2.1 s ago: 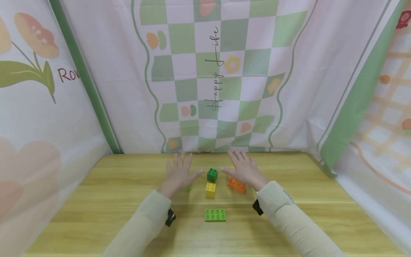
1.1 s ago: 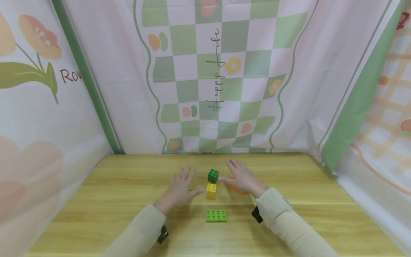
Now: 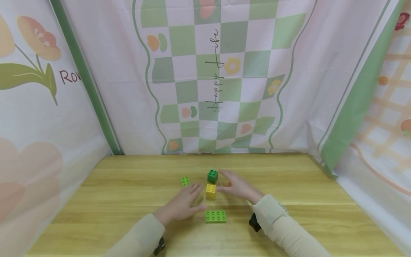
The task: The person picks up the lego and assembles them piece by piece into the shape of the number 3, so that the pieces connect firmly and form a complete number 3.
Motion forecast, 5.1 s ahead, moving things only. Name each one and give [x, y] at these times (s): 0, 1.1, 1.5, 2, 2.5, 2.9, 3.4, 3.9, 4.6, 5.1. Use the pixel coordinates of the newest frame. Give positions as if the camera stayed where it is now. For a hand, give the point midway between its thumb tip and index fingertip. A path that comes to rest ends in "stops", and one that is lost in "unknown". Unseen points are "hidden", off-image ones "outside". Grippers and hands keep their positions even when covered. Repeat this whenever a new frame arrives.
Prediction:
yellow square brick: [211, 191] [211, 191] [211, 191] [211, 191] [212, 191] [215, 190] [219, 193] [220, 201] [220, 207] [221, 209]
left hand: [213, 195] [219, 212] [220, 215] stops
right hand: [226, 179] [222, 186] [222, 187] [220, 189] [221, 188] [224, 187] [228, 190] [229, 196] [230, 202] [229, 205]

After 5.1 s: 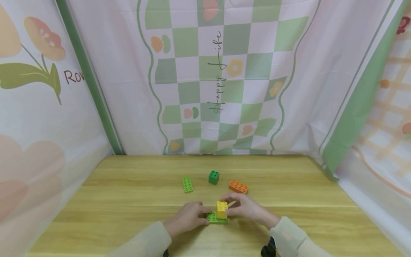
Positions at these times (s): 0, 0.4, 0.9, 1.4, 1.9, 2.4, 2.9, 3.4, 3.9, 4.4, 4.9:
right hand: [230, 206] [230, 207] [230, 208] [231, 210] [230, 210] [231, 210] [230, 210] [230, 209] [235, 200] [239, 192] [244, 188]

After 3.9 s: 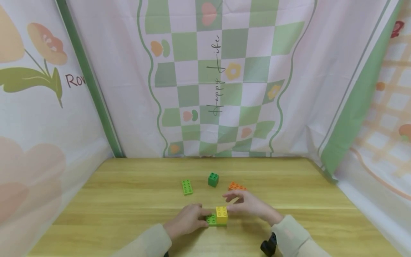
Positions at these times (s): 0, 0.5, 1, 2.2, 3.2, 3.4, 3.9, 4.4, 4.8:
right hand: [234, 201] [238, 193] [243, 190] [249, 187] [250, 190] [250, 190] [250, 191] [249, 189] [248, 187]

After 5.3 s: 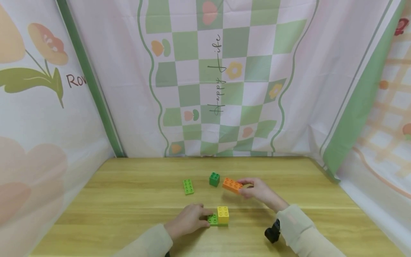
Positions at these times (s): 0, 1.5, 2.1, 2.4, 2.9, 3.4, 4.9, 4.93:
orange long brick: [232, 186] [225, 192] [221, 199] [219, 203] [218, 207] stops
right hand: [246, 186] [239, 192] [235, 199] [233, 202] [232, 205] [231, 206] stops

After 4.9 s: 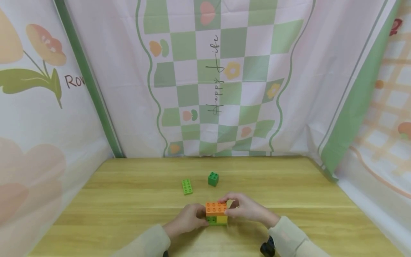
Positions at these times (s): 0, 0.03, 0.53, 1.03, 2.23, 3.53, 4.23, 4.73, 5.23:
right hand: [229, 208] [229, 208] [229, 207] [229, 206] [232, 181] [225, 172] [223, 176] stops

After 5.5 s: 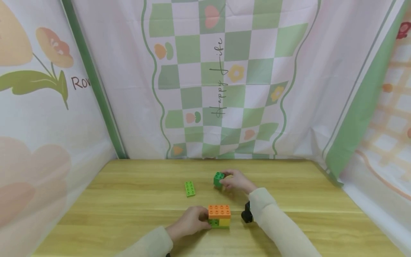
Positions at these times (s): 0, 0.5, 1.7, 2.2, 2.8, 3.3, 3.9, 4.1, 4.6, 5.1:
dark green square brick: [219, 180] [218, 181] [221, 189] [224, 191] [224, 198] [225, 201] [225, 204] stops
right hand: [229, 177] [228, 178] [232, 185] [233, 188] [235, 194] [235, 197] [234, 200] stops

